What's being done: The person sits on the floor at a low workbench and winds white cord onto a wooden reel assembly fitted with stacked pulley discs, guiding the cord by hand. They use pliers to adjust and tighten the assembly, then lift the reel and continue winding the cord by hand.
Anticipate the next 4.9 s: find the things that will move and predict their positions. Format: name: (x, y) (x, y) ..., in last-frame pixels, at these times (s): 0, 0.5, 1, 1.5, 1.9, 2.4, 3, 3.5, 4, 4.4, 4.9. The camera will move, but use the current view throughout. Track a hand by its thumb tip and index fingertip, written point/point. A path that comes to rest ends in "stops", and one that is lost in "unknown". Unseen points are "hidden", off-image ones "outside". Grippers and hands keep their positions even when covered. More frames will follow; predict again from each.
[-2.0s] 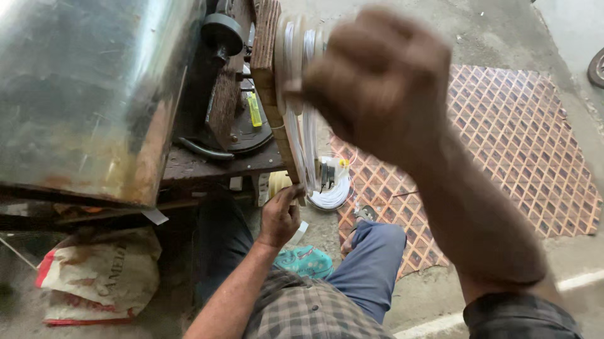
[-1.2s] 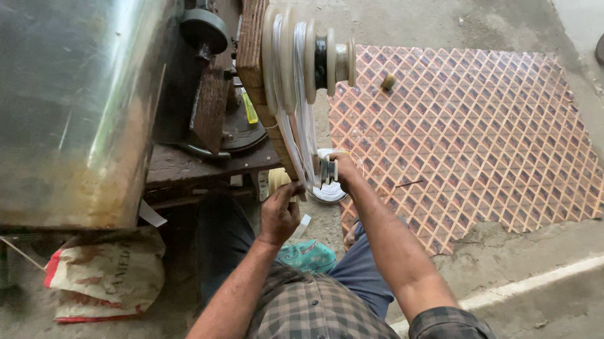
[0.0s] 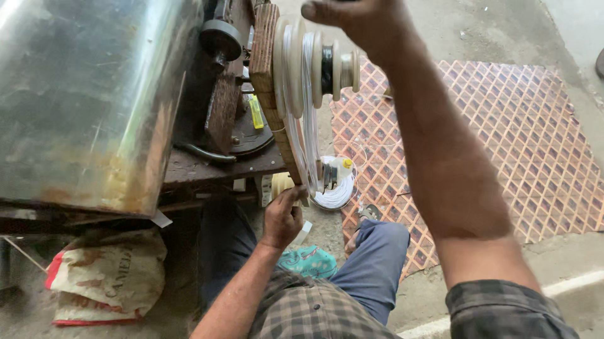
long white cord: (308, 134) (302, 138) (296, 134) (297, 143) (308, 147) (315, 138) (313, 138) (303, 140) (303, 138) (312, 138) (310, 140)
right hand: (313, 12)/(323, 14) (323, 159)/(325, 163) (325, 163)/(329, 163) (328, 177)/(326, 179) (317, 223)/(321, 225) (317, 189)/(330, 189) (325, 60)/(323, 64) (325, 175)/(321, 176) (315, 213)/(320, 217) (317, 205)/(325, 203) unknown

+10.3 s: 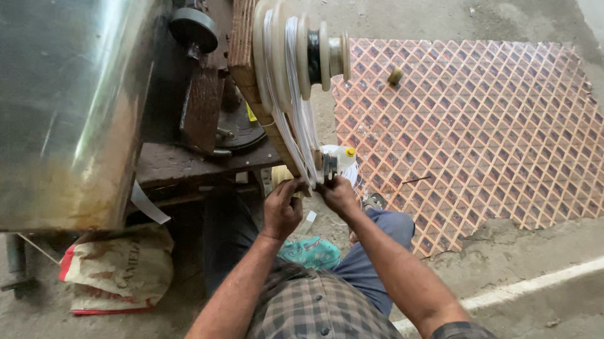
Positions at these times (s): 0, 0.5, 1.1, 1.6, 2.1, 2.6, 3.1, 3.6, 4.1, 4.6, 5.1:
right hand: (314, 183)/(318, 185) (304, 173)/(316, 173) (311, 14)/(314, 20) (318, 147)/(319, 149) (316, 184)/(315, 184) (316, 190)/(322, 190) unknown

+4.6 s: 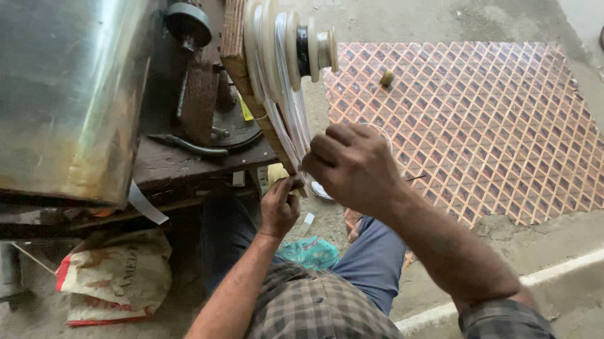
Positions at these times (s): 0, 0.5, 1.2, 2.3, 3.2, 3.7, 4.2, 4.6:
wooden reel assembly with stacked pulley discs: (276, 87) (276, 87) (276, 87) (276, 87) (276, 87) (280, 102) (265, 109) (223, 126)
long white cord: (293, 121) (296, 124) (294, 130) (286, 109) hidden hidden hidden (265, 158)
left hand: (291, 194)/(297, 178) (291, 193)/(297, 182) (293, 194)/(296, 180) (294, 191)/(298, 175) (294, 193)/(296, 178) (300, 196)/(294, 184) (288, 209)/(279, 199) (256, 213)/(252, 207)
right hand: (306, 169)/(318, 167) (288, 1)/outside (311, 152)/(312, 156) (289, 136)/(303, 137) unknown

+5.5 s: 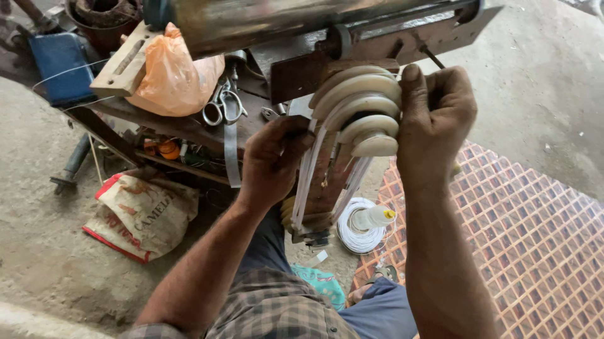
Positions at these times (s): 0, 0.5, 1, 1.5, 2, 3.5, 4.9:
wooden reel assembly with stacked pulley discs: (342, 146) (342, 145) (353, 141) (360, 145) (352, 145) (282, 111) (282, 111)
long white cord: (354, 184) (375, 185) (401, 176) (428, 173) (404, 192) (313, 158) (305, 156)
left hand: (309, 137)/(310, 126) (305, 153)/(299, 143) (371, 149)/(372, 138) (396, 154)/(382, 145) (400, 133)/(386, 134) (260, 168)/(247, 138) outside
right hand: (412, 67)/(416, 96) (409, 91)/(411, 115) (395, 121)/(393, 135) (374, 164)/(373, 175) (349, 233)/(347, 240) (332, 214)/(328, 211) (335, 243)/(340, 235)

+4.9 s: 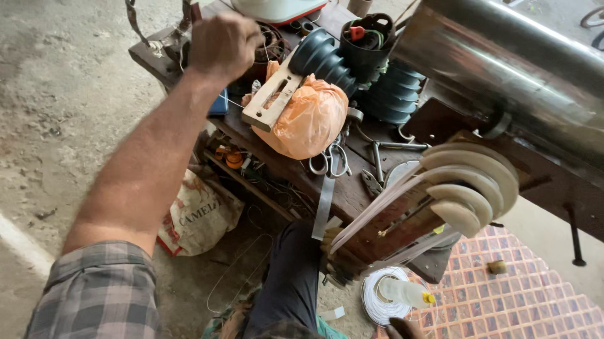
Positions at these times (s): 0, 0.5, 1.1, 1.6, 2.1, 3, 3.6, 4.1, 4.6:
short thin white cord piece: (222, 94) (222, 100) (222, 106) (229, 86) (269, 163) outside (349, 334) outside outside
right hand: (381, 323)/(385, 314) (351, 323)/(352, 308) (268, 296)/(266, 278) (285, 281)/(285, 265) (316, 279)/(314, 261) outside outside outside outside

